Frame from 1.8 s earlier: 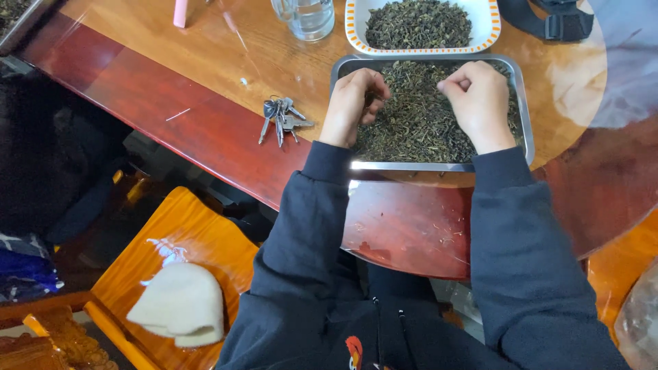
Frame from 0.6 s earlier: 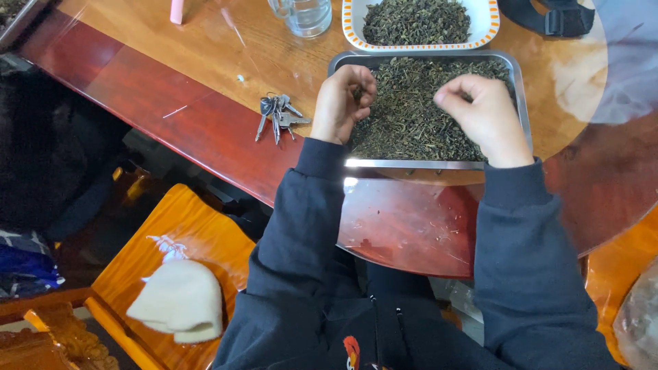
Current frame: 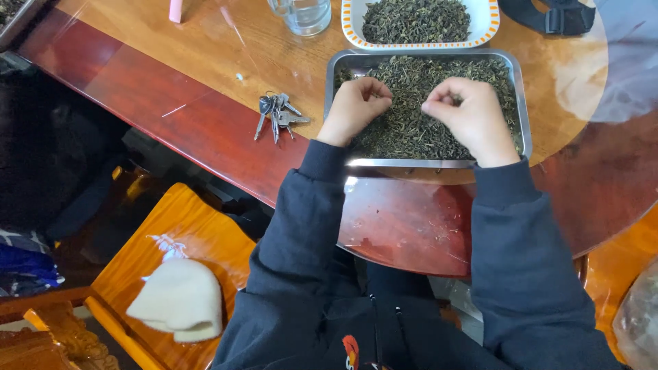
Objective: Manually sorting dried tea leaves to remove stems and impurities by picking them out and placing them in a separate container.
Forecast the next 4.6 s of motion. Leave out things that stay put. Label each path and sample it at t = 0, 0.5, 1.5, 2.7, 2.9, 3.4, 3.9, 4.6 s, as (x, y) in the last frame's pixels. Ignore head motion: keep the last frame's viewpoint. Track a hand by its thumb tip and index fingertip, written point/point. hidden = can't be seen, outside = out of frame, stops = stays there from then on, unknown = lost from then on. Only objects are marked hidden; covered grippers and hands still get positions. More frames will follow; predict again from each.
left hand: (387, 102)/(390, 96) (384, 105)/(386, 105) (381, 84)/(376, 80) (376, 103)/(382, 104) (376, 110)/(381, 106) (384, 104)/(384, 103) (387, 98)/(388, 94) (363, 72)/(359, 83)
right hand: (430, 105)/(427, 105) (452, 80)/(459, 82) (416, 117)/(416, 112) (448, 87)/(439, 81) (455, 83)/(445, 74) (429, 107)/(423, 109) (433, 116)/(425, 119) (453, 102)/(443, 104)

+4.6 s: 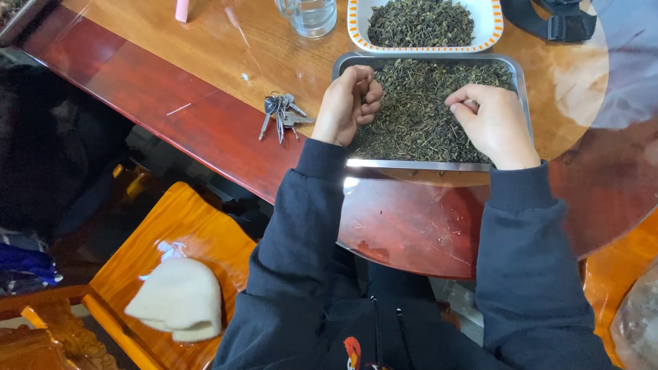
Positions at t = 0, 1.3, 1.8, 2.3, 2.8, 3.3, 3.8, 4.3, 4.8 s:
small handful of dried tea leaves: (363, 99) hidden hidden (388, 106) (390, 108) (392, 110) (394, 112) hidden hidden
left hand: (368, 74)/(364, 85) (427, 117)/(425, 107) (417, 97)/(409, 98) (401, 87)/(400, 88) (454, 146)/(435, 132) (428, 115)/(426, 118) (404, 90)/(402, 92) (447, 143)/(429, 131) (425, 124)/(423, 125)
right hand: (457, 105)/(447, 107) (456, 94)/(461, 100) (474, 97)/(478, 88) (440, 114)/(438, 110) (493, 85)/(499, 75) (482, 146)/(488, 151) (480, 145)/(481, 150) (508, 97)/(515, 90) (490, 100)/(486, 101)

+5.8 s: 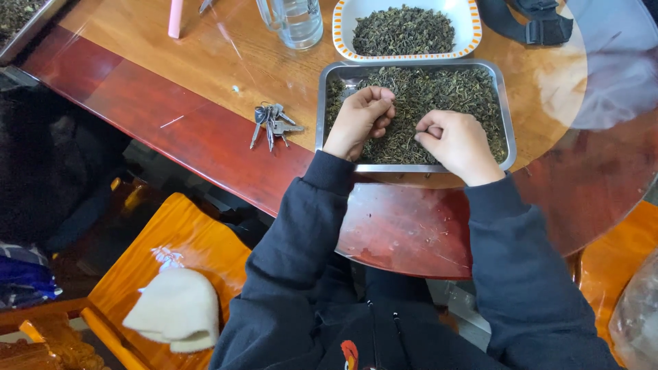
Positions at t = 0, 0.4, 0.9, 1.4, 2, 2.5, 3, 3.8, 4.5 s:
left hand: (391, 99)/(394, 96) (383, 103)/(393, 94) (391, 102)/(403, 102) (394, 103)/(405, 104) (384, 96)/(395, 95) (362, 82)/(367, 80) (405, 58)/(380, 69) (393, 80)/(389, 91) (384, 105)/(387, 101)
right hand: (423, 137)/(421, 133) (446, 112)/(444, 107) (442, 114)/(443, 106) (453, 107)/(452, 97) (455, 98)/(452, 92) (470, 90)/(461, 85) (468, 90)/(457, 89) (466, 93)/(457, 92) (439, 117)/(430, 118)

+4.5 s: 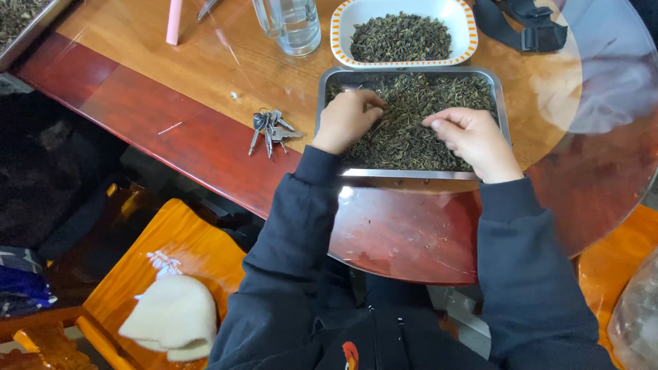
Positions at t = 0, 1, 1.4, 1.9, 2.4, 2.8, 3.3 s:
small handful of dried tea leaves: hidden hidden (355, 104) (355, 109) (355, 114) (355, 118) (360, 118)
left hand: (380, 112)/(383, 108) (388, 107)/(390, 108) (364, 76)/(366, 85) (391, 126)/(393, 128) (393, 140)/(391, 139) (373, 101)/(371, 97) (378, 103)/(384, 95)
right hand: (435, 124)/(426, 125) (427, 128)/(426, 123) (420, 132)/(417, 125) (437, 115)/(437, 110) (440, 109)/(439, 107) (452, 104)/(453, 101) (437, 116)/(430, 116)

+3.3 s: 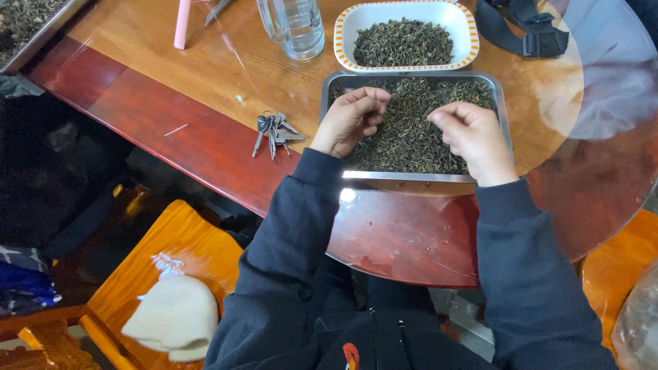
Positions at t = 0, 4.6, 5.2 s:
small handful of dried tea leaves: (363, 120) (361, 116) (352, 113)
left hand: (381, 105)/(387, 97) (370, 98)/(377, 95) (359, 95)/(367, 89)

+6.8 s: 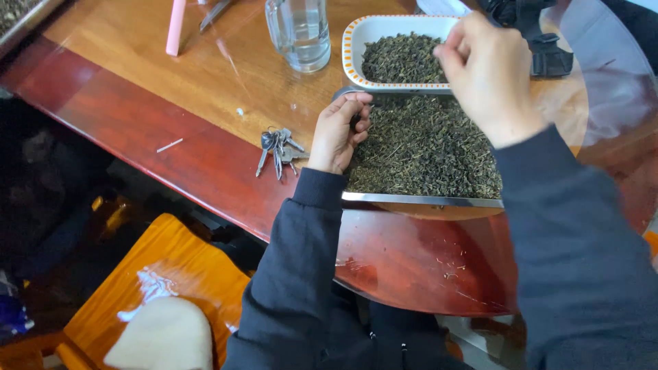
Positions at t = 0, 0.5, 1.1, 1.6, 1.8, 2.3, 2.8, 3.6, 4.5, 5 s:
left hand: (363, 102)/(369, 99) (368, 101)/(376, 100) (382, 90)/(393, 84) (423, 2)/(423, 5) (378, 76)/(399, 72) (367, 116)/(383, 113) (375, 111)/(390, 104) (378, 157)/(380, 150) (387, 145)/(390, 141) (379, 136)/(379, 132)
right hand: (437, 54)/(444, 60) (401, 184)/(399, 179) (444, 132)/(451, 134) (448, 132)/(454, 135) (445, 133)/(449, 136) (446, 133)/(448, 135) (449, 130)/(451, 131) (449, 132)/(449, 133) (456, 125)/(457, 126) (442, 139)/(438, 137)

